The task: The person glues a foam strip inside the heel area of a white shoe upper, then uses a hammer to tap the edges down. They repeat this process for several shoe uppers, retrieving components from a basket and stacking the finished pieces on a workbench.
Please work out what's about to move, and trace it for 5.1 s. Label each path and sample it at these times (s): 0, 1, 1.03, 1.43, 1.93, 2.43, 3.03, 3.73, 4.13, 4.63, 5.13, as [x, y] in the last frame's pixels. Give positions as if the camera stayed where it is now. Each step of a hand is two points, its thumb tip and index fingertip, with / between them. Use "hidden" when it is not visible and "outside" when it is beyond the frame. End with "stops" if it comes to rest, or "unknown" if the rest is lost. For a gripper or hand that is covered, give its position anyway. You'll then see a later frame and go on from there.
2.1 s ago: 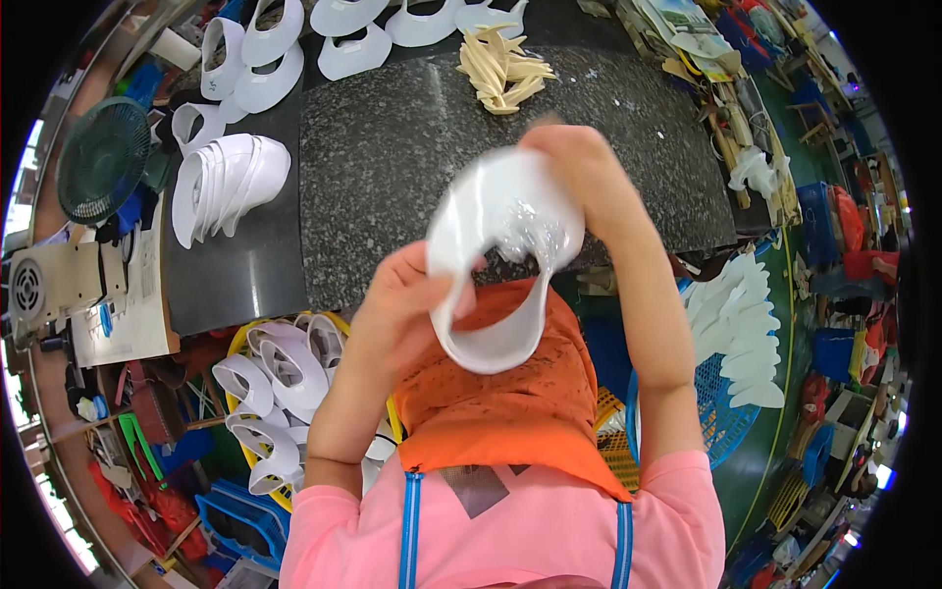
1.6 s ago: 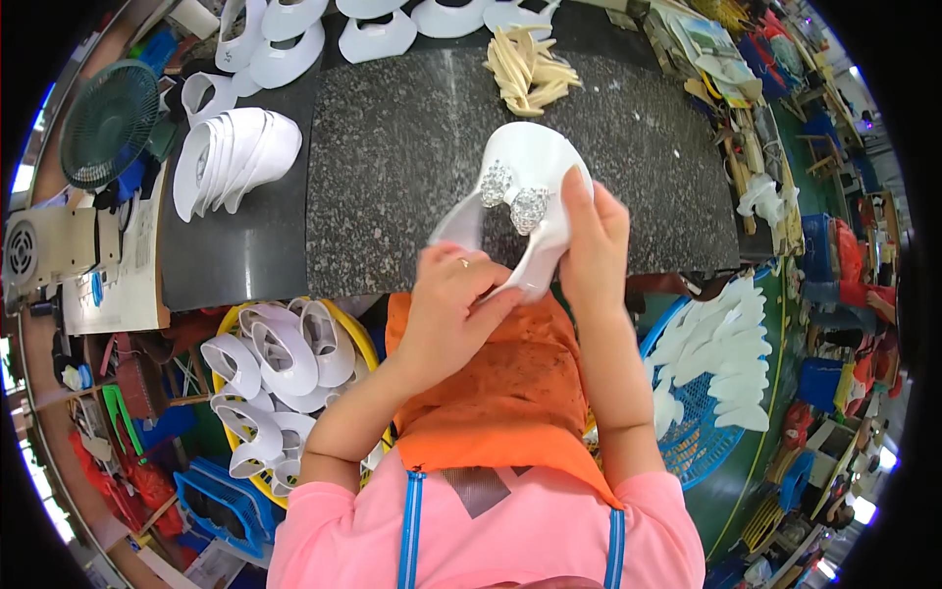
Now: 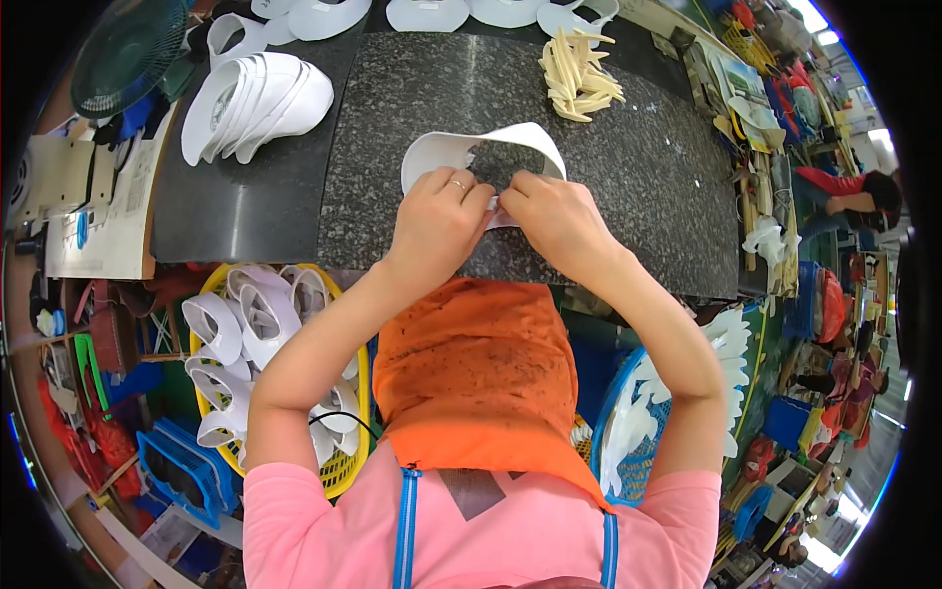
white shoe upper with rhinestone bow: [483, 165] [489, 179] [488, 178] [490, 181] [492, 189] [476, 175] [507, 193] [529, 183] [536, 267] [482, 187] [487, 185]
wooden-handled hammer: hidden hidden hidden hidden hidden hidden hidden hidden hidden [761, 207] [554, 213]
left hand: [478, 212]/[485, 198] [459, 239]/[480, 210] [459, 242]/[480, 211] [471, 268]/[483, 212] [470, 298]/[488, 239] [513, 273]/[497, 243] [543, 297]/[524, 293] [553, 303]/[530, 281] [527, 230]/[529, 173] [484, 265]/[502, 245] [486, 274]/[497, 251]
right hand: [521, 217]/[517, 213] [518, 241]/[502, 215] [518, 241]/[501, 214] [532, 238]/[523, 209] [552, 252]/[534, 211] [524, 218]/[518, 214] [563, 174]/[542, 198] [571, 197]/[557, 187] [581, 226]/[568, 213] [758, 204]/[764, 204] [570, 245]/[574, 225]

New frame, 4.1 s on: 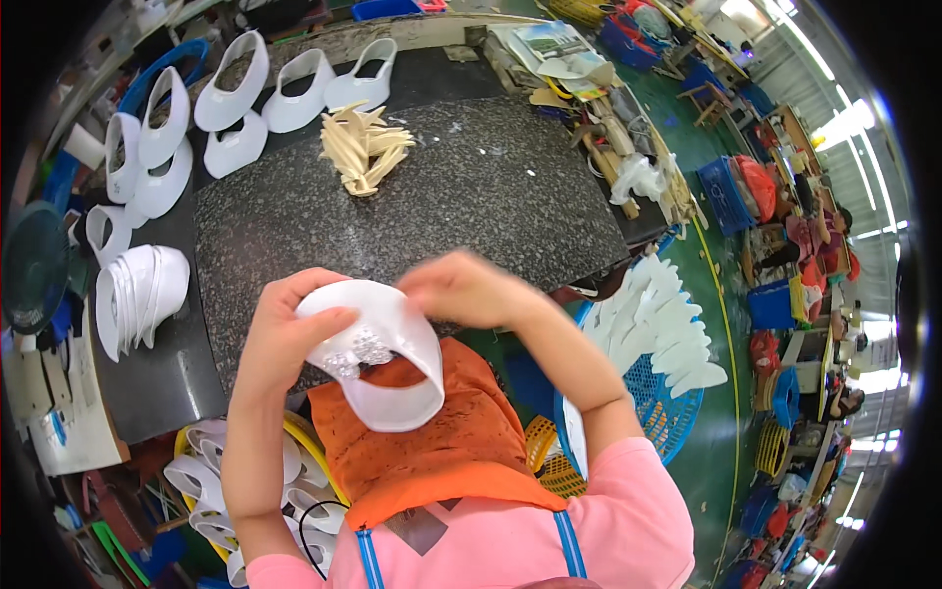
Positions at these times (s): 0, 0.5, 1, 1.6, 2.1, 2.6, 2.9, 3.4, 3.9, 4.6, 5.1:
white shoe upper with rhinestone bow: [377, 346] [340, 285] [348, 278] [351, 279] [347, 278] [370, 337] [348, 262] [375, 297] [367, 286] [364, 303] [342, 309]
wooden-handled hammer: hidden [622, 148] [388, 289] [390, 285] [451, 284] [557, 233] stops
left hand: [347, 323]/[341, 266] [357, 354]/[362, 331] [363, 360]/[362, 336] [363, 365]/[362, 340] [360, 357]/[359, 333] [299, 347]/[309, 302] [357, 358]/[330, 340] [403, 392]/[391, 376] [395, 371]/[371, 366] [329, 365]/[357, 342] [324, 347]/[326, 320]
right hand: [413, 284]/[404, 276] [619, 147]/[626, 143] [418, 303]/[415, 282] [412, 299]/[409, 278] [467, 295]/[466, 279] [463, 307]/[442, 230] [376, 301]/[359, 292] [364, 292]/[359, 309] [377, 264]/[362, 286] [411, 253]/[408, 287] [381, 373]/[385, 358]

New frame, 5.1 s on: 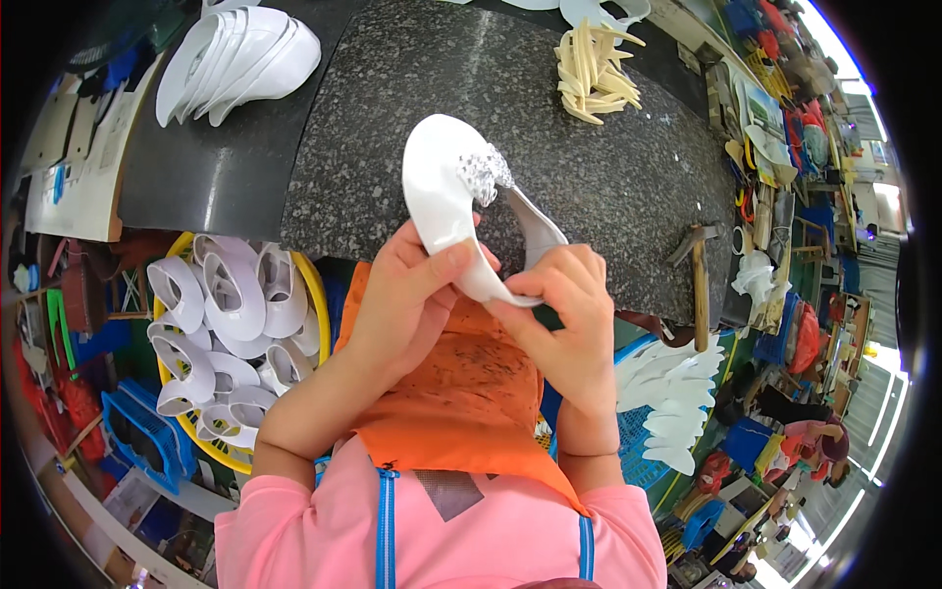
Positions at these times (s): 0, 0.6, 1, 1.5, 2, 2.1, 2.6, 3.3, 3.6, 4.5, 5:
white shoe upper with rhinestone bow: [465, 206] [488, 243] [511, 220] [510, 224] [461, 184] [463, 192] [474, 225] [188, 79] [167, 99] stops
white shoe upper: hidden hidden hidden hidden hidden hidden hidden outside [202, 8] [431, 121] [431, 121]
white shoe upper: [603, 10] [603, 10] [603, 10] [603, 10] [603, 10] [603, 10] [603, 10] [603, 10] [603, 10] [603, 10] [628, 7]
left hand: [460, 244]/[469, 214] [425, 220]/[445, 224] [427, 280]/[448, 286] [429, 278]/[453, 279] [430, 254]/[461, 240] [403, 252]/[452, 236] [456, 270]/[464, 213] [225, 62]/[216, 91] [220, 24]/[213, 13] outside outside
right hand: [493, 303]/[515, 293] [555, 261]/[557, 210] [586, 228]/[559, 224] [564, 241]/[557, 214] [488, 308]/[501, 270] [494, 309]/[507, 278] [485, 300]/[507, 275] [424, 182]/[421, 152] [441, 206]/[436, 175] [630, 67]/[634, 75] [629, 15]/[639, 15]

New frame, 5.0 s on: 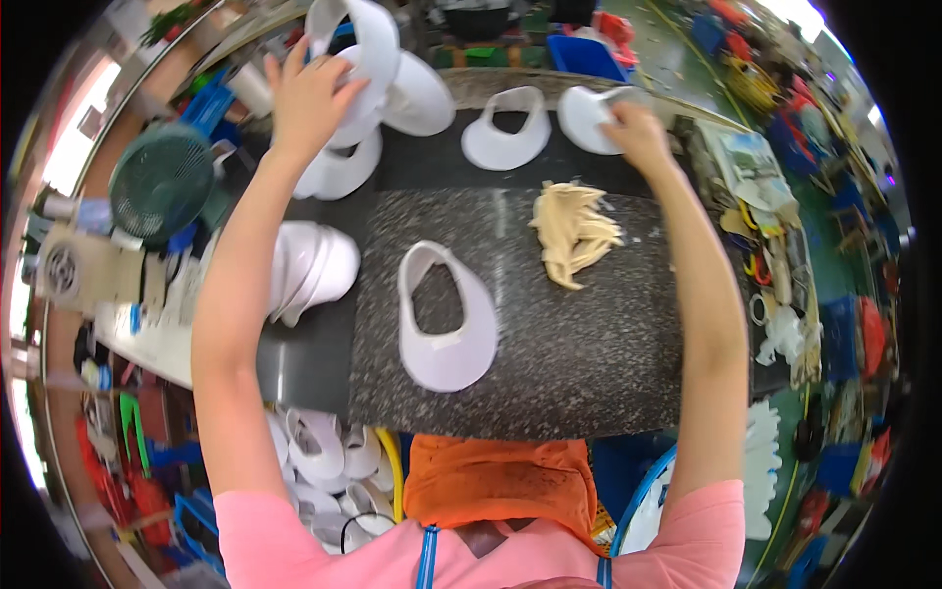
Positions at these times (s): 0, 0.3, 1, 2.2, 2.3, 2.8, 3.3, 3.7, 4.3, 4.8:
white shoe upper: [596, 118] [634, 138] [596, 366] stops
white shoe upper: [358, 52] [364, 107] [355, 119] [303, 365] stops
white shoe upper: [417, 96] [409, 166] [423, 196] [451, 194] stops
white crescent foam strip: hidden hidden hidden hidden hidden [659, 516] [661, 528] [668, 518] [590, 425] [585, 400]
left hand: [365, 83]/[351, 69] [380, 124]/[364, 116] [361, 163]/[348, 148] [332, 360]/[310, 348] [486, 439]/[491, 431] [599, 525]/[602, 525] [595, 530]/[604, 530] outside outside [565, 390]/[573, 378]
right hand: [599, 126]/[609, 120] [651, 175]/[664, 148] [450, 200]/[446, 185] [645, 499]/[653, 493] [642, 489]/[649, 480] [670, 508]/[673, 512] [677, 520]/[671, 521] [684, 500]/[681, 502] [619, 426]/[616, 415] [615, 411]/[619, 402]

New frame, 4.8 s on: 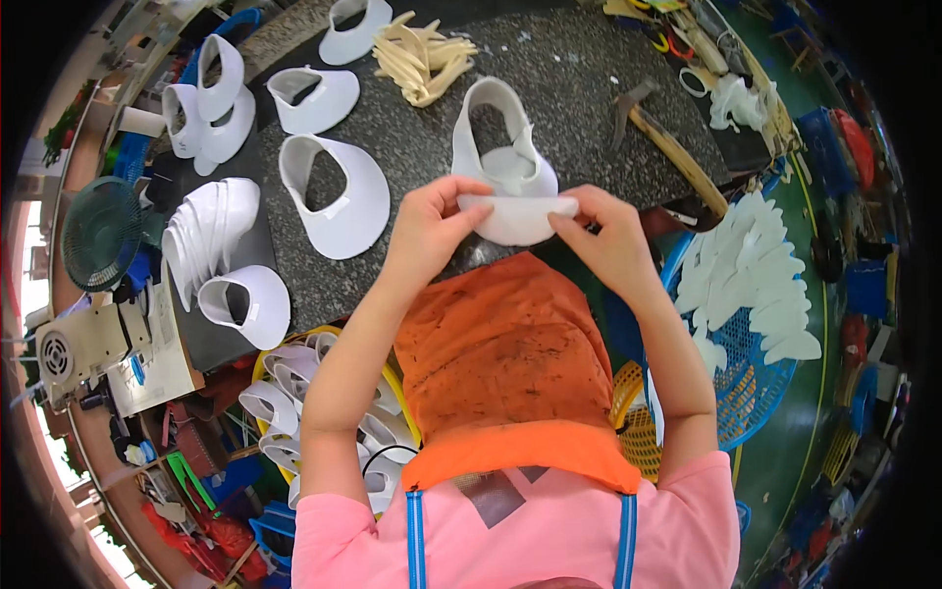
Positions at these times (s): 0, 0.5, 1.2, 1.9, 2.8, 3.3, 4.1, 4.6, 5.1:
white crescent foam strip: [517, 218] [510, 275] [515, 245] [511, 225] [504, 227] [509, 223] [509, 213] [526, 194] [526, 194]
left hand: [487, 214]/[492, 201] [481, 275]/[480, 263] [475, 260]/[470, 253] [471, 219]/[456, 225] [468, 221]/[448, 232] [469, 211]/[451, 223] [454, 211]/[445, 206] [536, 276]/[563, 243] [619, 393]/[625, 386]
right hand: [557, 219]/[560, 209] [558, 285]/[561, 277] [564, 248]/[568, 241] [556, 229]/[563, 225] [554, 236]/[566, 235] [554, 218]/[569, 225] [549, 187]/[576, 187] [665, 373]/[674, 359] [727, 381]/[726, 375]

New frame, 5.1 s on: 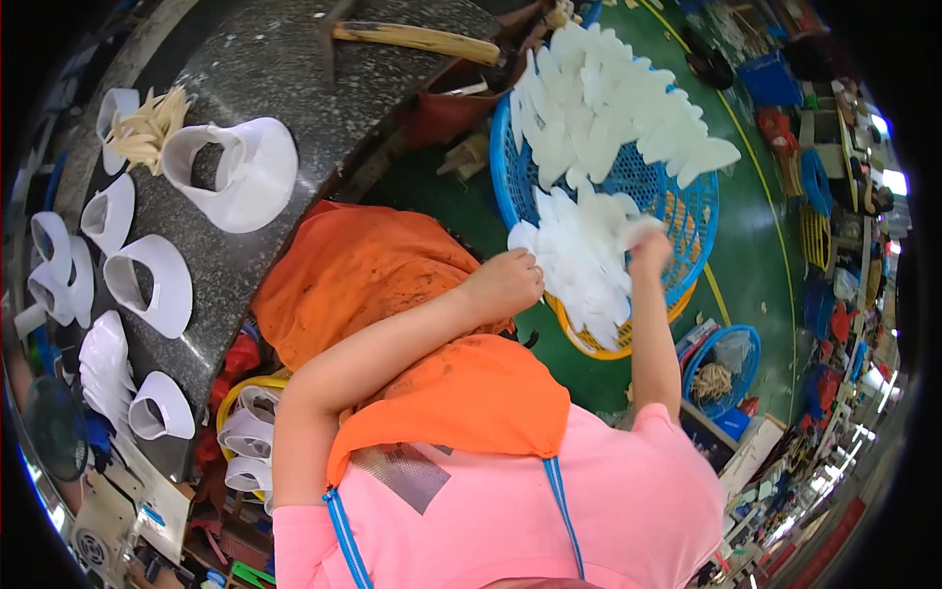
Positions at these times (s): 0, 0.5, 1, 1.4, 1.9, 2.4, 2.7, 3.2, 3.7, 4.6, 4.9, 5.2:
white shoe upper with rhinestone bow: [108, 430] [108, 430] [108, 430] [108, 430] [108, 430] [108, 430] [108, 430] [108, 430] [108, 430] [97, 387] [99, 395] [102, 400]
white crescent foam strip: [639, 233] [229, 318] [174, 313] stops
bunch of white foam strips: hidden hidden hidden hidden [574, 254] [598, 237] [710, 251] [522, 153] [165, 412] [160, 438] stops
left hand: [514, 296]/[517, 285] [229, 330]/[231, 333] [176, 325]/[184, 333] [169, 328]/[166, 353] [436, 279]/[446, 269] [534, 291]/[529, 291] [528, 299]/[530, 290] [471, 211]/[455, 133] [228, 495]/[221, 497] [154, 465]/[155, 464] stops
right hand: [635, 220]/[631, 215] [257, 283]/[253, 262] [181, 282]/[193, 263] [168, 261]/[163, 245] [546, 252]/[543, 222] [634, 218]/[629, 209] [742, 241]/[737, 224] [608, 70]/[548, 61] [108, 291]/[122, 320] [111, 352]/[104, 366] [125, 390]/[123, 393] [127, 402]/[124, 398]

